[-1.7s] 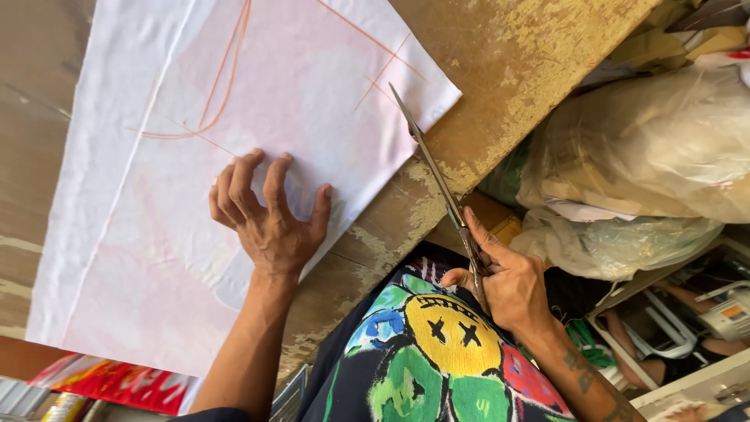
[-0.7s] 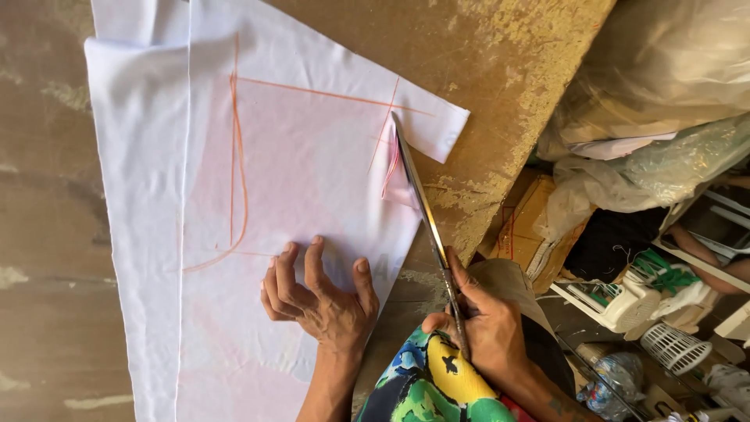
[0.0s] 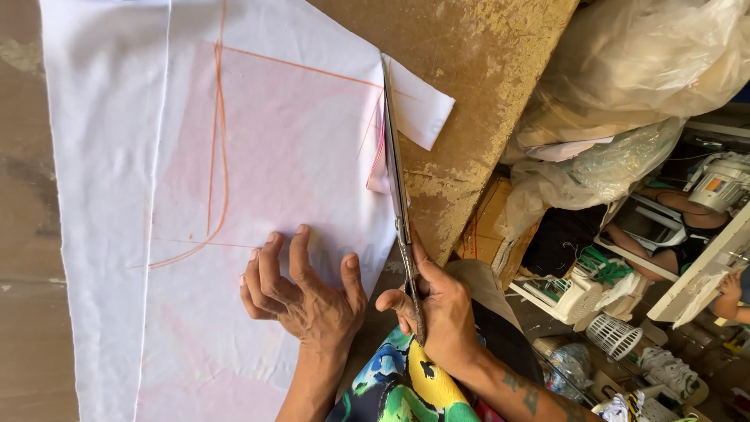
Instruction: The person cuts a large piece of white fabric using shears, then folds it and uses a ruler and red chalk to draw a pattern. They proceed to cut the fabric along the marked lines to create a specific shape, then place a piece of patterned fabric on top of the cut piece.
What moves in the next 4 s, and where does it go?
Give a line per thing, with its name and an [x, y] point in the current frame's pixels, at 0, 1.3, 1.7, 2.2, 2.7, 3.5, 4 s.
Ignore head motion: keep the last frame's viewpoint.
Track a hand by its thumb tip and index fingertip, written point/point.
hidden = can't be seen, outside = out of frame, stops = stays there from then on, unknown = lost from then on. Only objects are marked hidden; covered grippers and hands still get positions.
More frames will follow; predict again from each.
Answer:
large metal shears: [403, 234] [558, 144] [526, 117] [491, 113] [478, 105] [408, 86] [543, 69]
large folded white fabric panel: [229, 199] [261, 351] [299, 314] [307, 291] [294, 283] [277, 279] [268, 301]
left hand: [347, 257]/[299, 234] [448, 197]/[443, 176] [416, 179]/[397, 179] [420, 175]/[397, 175] [420, 173]/[395, 173] [419, 172]/[392, 169] [431, 192]/[407, 193]
right hand: [398, 289]/[411, 230] [612, 194]/[570, 138] [576, 158]/[524, 99] [539, 159]/[493, 94] [528, 160]/[487, 91] [453, 149]/[409, 76] [617, 114]/[551, 45]

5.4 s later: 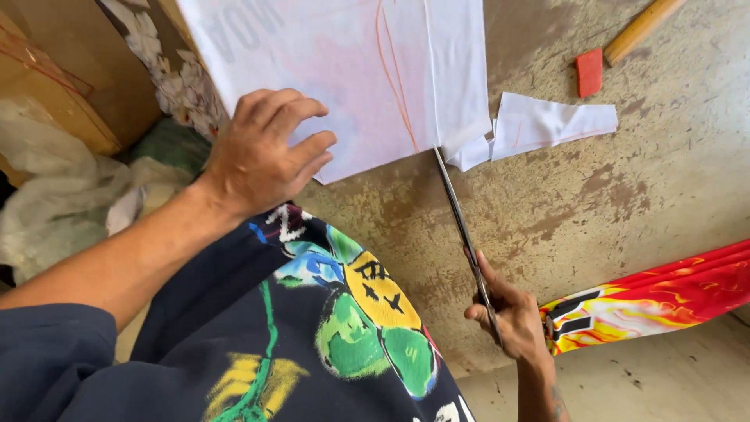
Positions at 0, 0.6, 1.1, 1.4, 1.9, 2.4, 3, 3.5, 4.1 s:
large metal shears: [469, 250] [452, 235] [451, 227] [443, 213] [438, 198] [430, 187] [406, 175] [384, 176] [343, 159]
large folded white fabric panel: [340, 70] [338, 92] [336, 86] [334, 79] [322, 55] [309, 13] outside outside outside
left hand: [329, 148]/[327, 131] [337, 162]/[330, 136] [337, 161]/[330, 136] [339, 159]/[331, 133] [338, 154]/[330, 131] [337, 143]/[332, 120] [317, 151]/[321, 118] [306, 150]/[315, 118] [283, 123]/[307, 101]
right hand: [466, 311]/[479, 255] [447, 285]/[460, 227] [460, 283]/[460, 224] [436, 268]/[455, 209] [429, 261]/[453, 200] [414, 252]/[443, 192] [381, 247]/[419, 193] [348, 240]/[393, 191] [289, 216]/[352, 179]

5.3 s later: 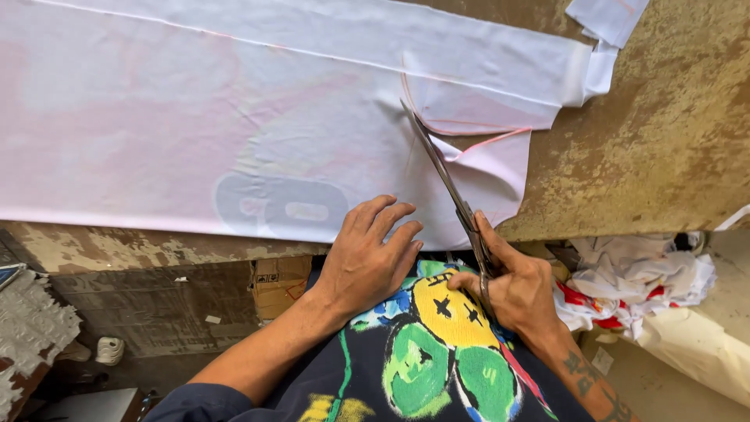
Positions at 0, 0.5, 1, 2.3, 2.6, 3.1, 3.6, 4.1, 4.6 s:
large metal shears: [462, 211] [441, 215] [428, 208] [536, 113] [548, 124] [522, 109] [509, 107] [428, 85] [379, 71]
large folded white fabric panel: [246, 135] [248, 130] [236, 129] [243, 158] [251, 164] [243, 166] [236, 167] [229, 169] [221, 168]
left hand: [417, 243]/[419, 226] [404, 240]/[404, 221] [398, 239]/[398, 220] [255, 181]/[227, 166] [137, 213]/[65, 193] unknown
right hand: [449, 283]/[478, 220] [420, 280]/[451, 219] [406, 273]/[436, 213] [563, 168]/[523, 100] [597, 182]/[550, 117] [562, 168]/[518, 98] [543, 168]/[505, 90] [467, 151]/[440, 68] [415, 131]/[381, 56]

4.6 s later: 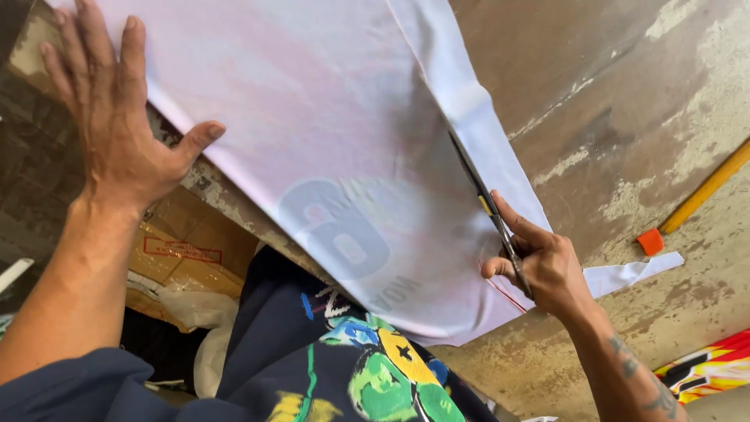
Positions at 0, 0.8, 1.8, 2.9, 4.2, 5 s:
large metal shears: [492, 211] [461, 153] [422, 70] outside [563, 390] [563, 390]
large folded white fabric panel: [316, 152] [265, 96] [245, 33] [237, 77] [431, 284] [456, 205]
long white fabric offcut: [486, 141] [486, 141] [486, 141] [486, 141] [516, 418] hidden
left hand: [225, 134]/[135, 33] [225, 130]/[131, 28] [214, 123]/[125, 27] [208, 116]/[121, 4] [515, 295]/[562, 285] [468, 282]/[514, 260]
right hand: [487, 267]/[497, 202] [441, 215]/[466, 142] [392, 136]/[421, 44] [433, 84]/outside outside [621, 299]/[659, 294]

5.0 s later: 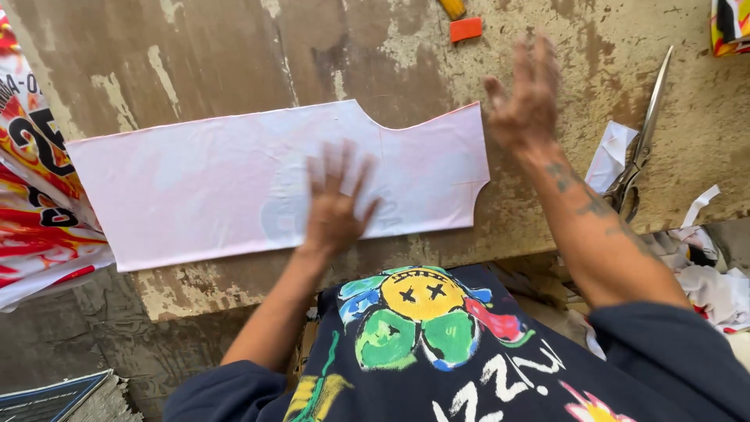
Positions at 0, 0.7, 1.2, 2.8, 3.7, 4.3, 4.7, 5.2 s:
large folded white fabric panel: [275, 182] [322, 207] stops
red and yellow swirl fabric piece: hidden hidden outside [634, 170] [548, 187] [603, 243] [698, 155] outside
left hand: [380, 197]/[369, 158] [337, 53]/[308, 7] outside [350, 247]/[360, 230] [571, 198]/[532, 143] [668, 202]/[632, 170] [524, 167]/[541, 143] [554, 176]/[574, 160]
right hand: [481, 82]/[516, 39] outside outside outside [550, 191]/[534, 180] [590, 224]/[572, 199] outside outside

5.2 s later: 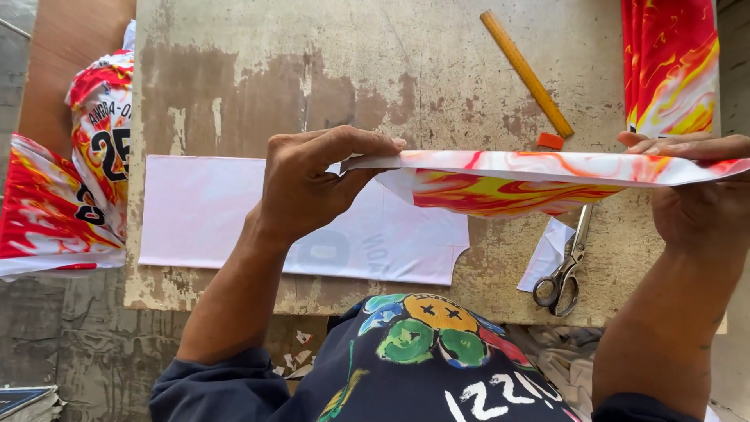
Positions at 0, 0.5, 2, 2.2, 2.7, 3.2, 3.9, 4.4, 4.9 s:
red and yellow swirl fabric piece: [527, 182] [536, 183] [405, 144] [404, 136] [400, 136] [403, 146] [398, 134] stops
yellow wooden ruler: [527, 74] [527, 74] [527, 74] [527, 74] [490, 3] [451, 39] [464, 4] [469, 5] outside
left hand: [385, 161]/[390, 149] [384, 167]/[382, 154] [343, 99]/[345, 90] [361, 97]/[347, 66] [405, 144]/[400, 116] [386, 201]/[378, 193] [396, 140]/[395, 127] [433, 118]/[426, 96] [429, 118]/[420, 93]
right hand: [684, 183]/[674, 160] [694, 170]/[698, 167] [475, 100]/[481, 99] [468, 99]/[478, 82] [529, 86]/[537, 77] [463, 133]/[468, 103] [478, 107]/[467, 87] [506, 100]/[510, 87] [499, 99]/[502, 84]

